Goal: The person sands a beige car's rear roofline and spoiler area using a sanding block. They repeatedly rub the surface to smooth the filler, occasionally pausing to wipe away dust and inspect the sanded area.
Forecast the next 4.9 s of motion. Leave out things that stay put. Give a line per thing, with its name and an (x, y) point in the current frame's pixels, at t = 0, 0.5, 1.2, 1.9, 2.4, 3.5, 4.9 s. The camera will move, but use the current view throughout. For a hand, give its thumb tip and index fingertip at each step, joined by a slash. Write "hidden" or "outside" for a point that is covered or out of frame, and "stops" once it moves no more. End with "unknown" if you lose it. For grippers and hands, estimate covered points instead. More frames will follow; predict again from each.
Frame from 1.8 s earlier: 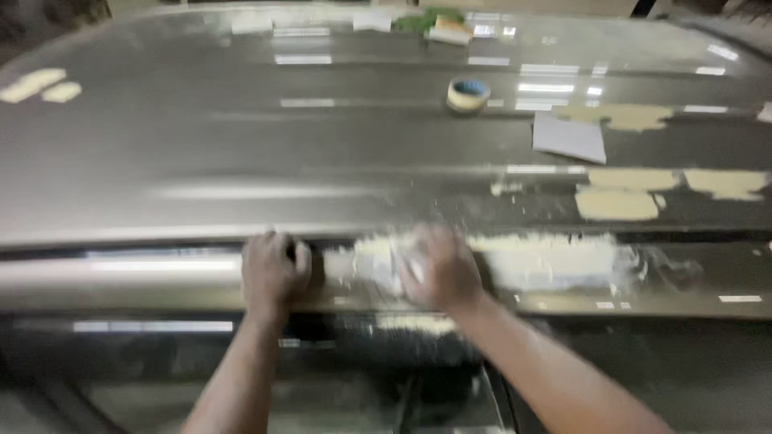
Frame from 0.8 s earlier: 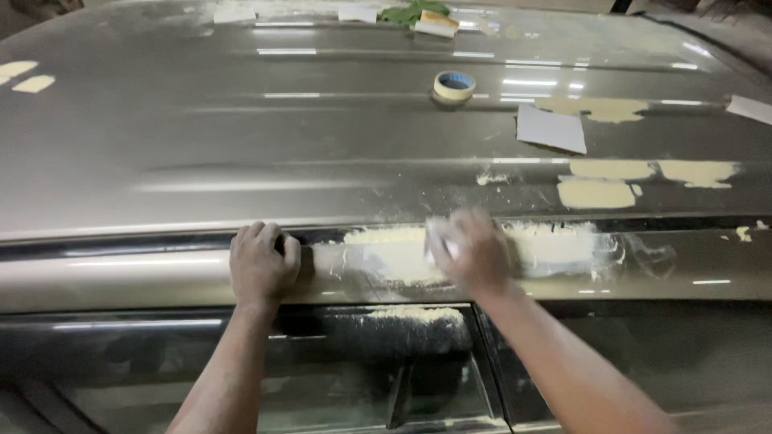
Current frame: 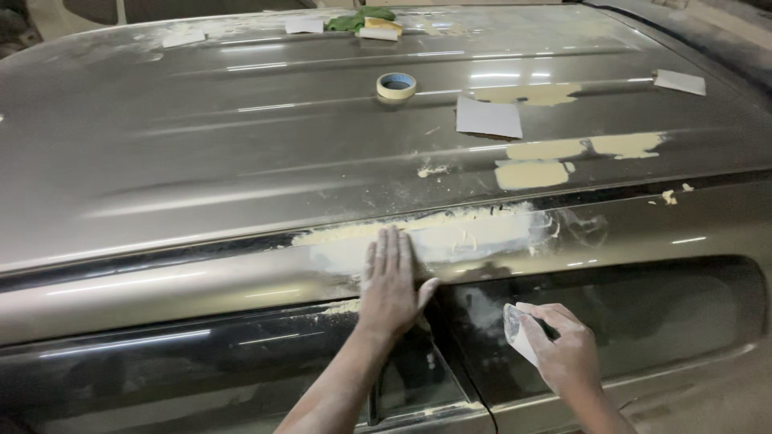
sanding block wrapped in white sandpaper: (526, 333) (520, 330) (548, 351) (573, 357) (593, 355) (425, 264) (345, 230)
left hand: (437, 277)/(401, 231) (401, 285)/(372, 238) (433, 258)/(395, 224) (533, 271)/(509, 220) (515, 277)/(497, 225) (246, 227)/(236, 239) (240, 229)/(238, 241)
right hand: (526, 317)/(523, 305) (520, 315)/(518, 302) (551, 338)/(549, 324) (577, 344)/(576, 328) (597, 340)/(593, 326) (415, 268)/(416, 246) (334, 249)/(338, 218)

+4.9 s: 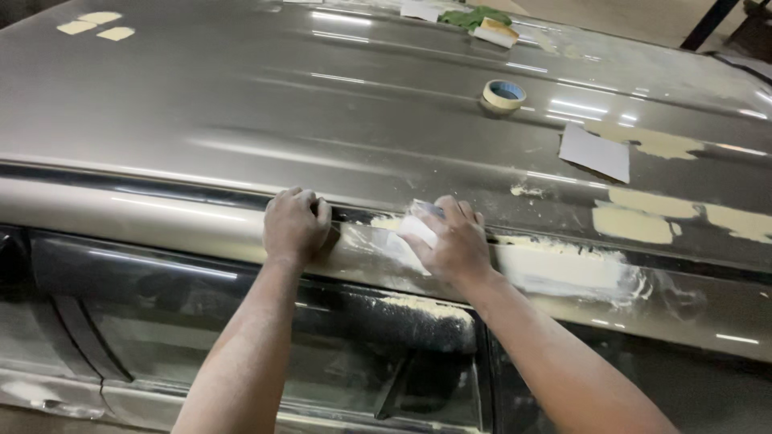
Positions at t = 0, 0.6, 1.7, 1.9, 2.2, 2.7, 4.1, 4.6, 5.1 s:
sanding block wrapped in white sandpaper: (421, 230) (420, 223) (421, 258) (408, 217) (440, 258) (472, 268) (443, 281) (433, 267) (420, 262)
right hand: (405, 245)/(417, 216) (404, 239)/(418, 210) (403, 278)/(414, 245) (394, 234)/(406, 206) (420, 269)/(428, 238) (450, 280)/(460, 249) (426, 299)/(430, 268) (414, 290)/(418, 258) (400, 281)/(404, 252)

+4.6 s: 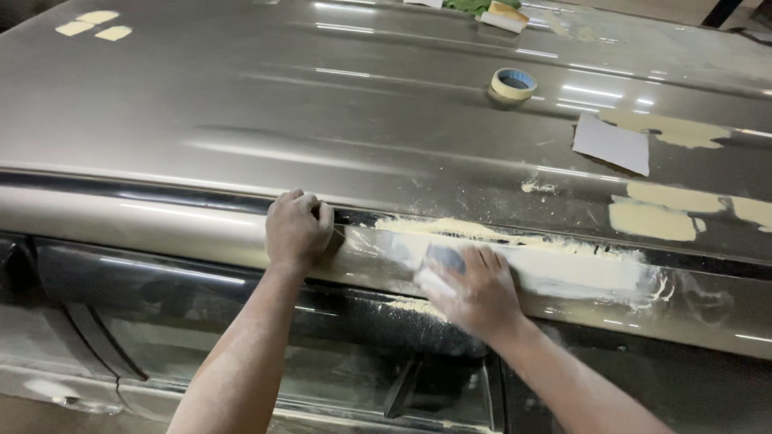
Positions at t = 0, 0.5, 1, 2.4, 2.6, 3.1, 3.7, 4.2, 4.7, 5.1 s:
sanding block wrapped in white sandpaper: (442, 270) (428, 265) (414, 238) (528, 256) (427, 246) (582, 276) (661, 370) (704, 406) (729, 397) (727, 374)
left hand: (321, 203)/(315, 211) (323, 201)/(317, 207) (323, 203)/(318, 210) (322, 203)/(316, 210) (321, 205)/(314, 215) (359, 239)/(344, 220) (552, 316)/(536, 256) (432, 268)/(398, 228) (606, 319)/(581, 256) (625, 337)/(617, 271)
right hand: (422, 293)/(426, 260) (408, 284)/(412, 255) (396, 256)/(405, 220) (503, 262)/(525, 238) (401, 255)/(424, 228) (555, 279)/(580, 257) (652, 361)/(672, 343) (696, 396)/(714, 379) (723, 390)/(744, 365) (724, 358)/(739, 326)

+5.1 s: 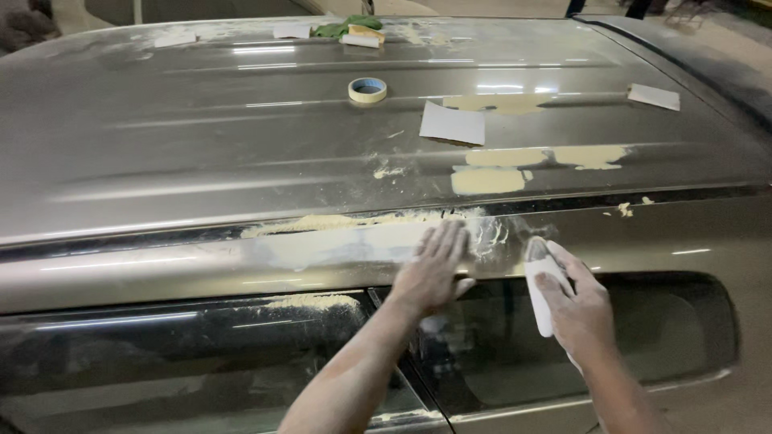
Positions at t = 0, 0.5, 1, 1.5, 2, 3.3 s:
sanding block wrapped in white sandpaper: (546, 285) (427, 236) (415, 231) (417, 229) (424, 220) (448, 263)
left hand: (481, 279)/(466, 225) (316, 246)/(304, 234) (272, 222)/(261, 233) (273, 221)/(262, 229) (271, 220)/(263, 231) (268, 225)/(261, 231)
right hand: (538, 272)/(549, 244) (416, 251)/(422, 214) (406, 225)/(412, 217) (407, 222)/(418, 220) (416, 212)/(424, 207) (445, 251)/(448, 242)

